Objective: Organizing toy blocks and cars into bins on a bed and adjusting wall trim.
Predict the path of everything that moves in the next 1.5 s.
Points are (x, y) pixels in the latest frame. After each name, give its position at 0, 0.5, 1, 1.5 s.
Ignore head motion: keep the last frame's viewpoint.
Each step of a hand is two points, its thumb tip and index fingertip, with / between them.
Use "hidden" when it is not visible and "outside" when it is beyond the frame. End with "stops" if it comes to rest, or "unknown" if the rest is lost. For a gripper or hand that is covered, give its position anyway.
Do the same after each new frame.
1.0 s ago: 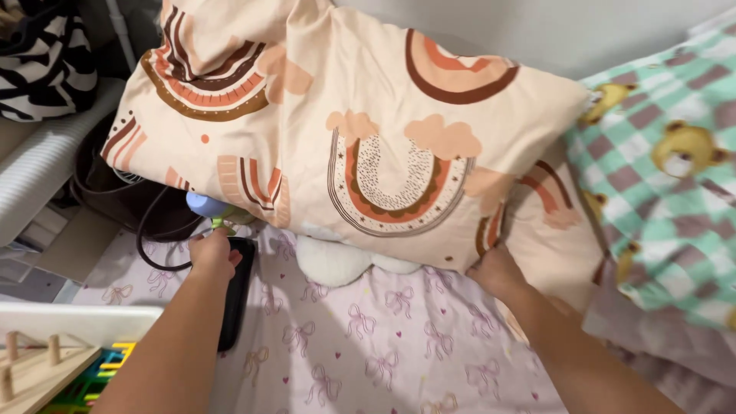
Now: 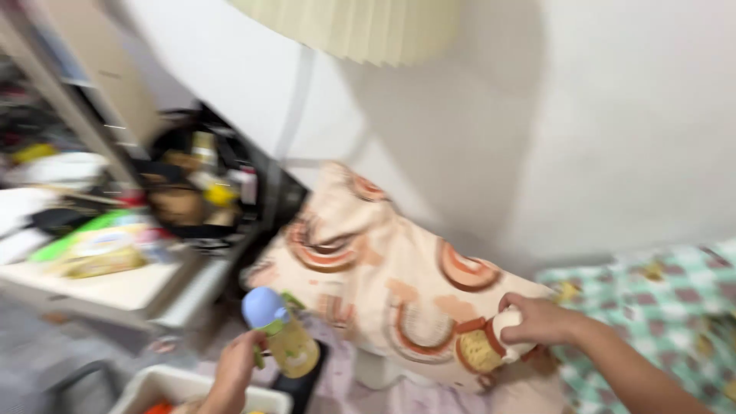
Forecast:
yellow sippy bottle with blue cap: (282, 334) (66, 364) outside outside
baby bottle with cream cap and brown handles: (490, 342) (307, 288) (127, 300) (71, 286)
left hand: (256, 332)/(264, 343) (37, 387)/(55, 392) outside outside/(5, 355)
right hand: (508, 336)/(504, 314) (323, 287)/(320, 246) (119, 293)/(122, 258) (81, 284)/(50, 270)

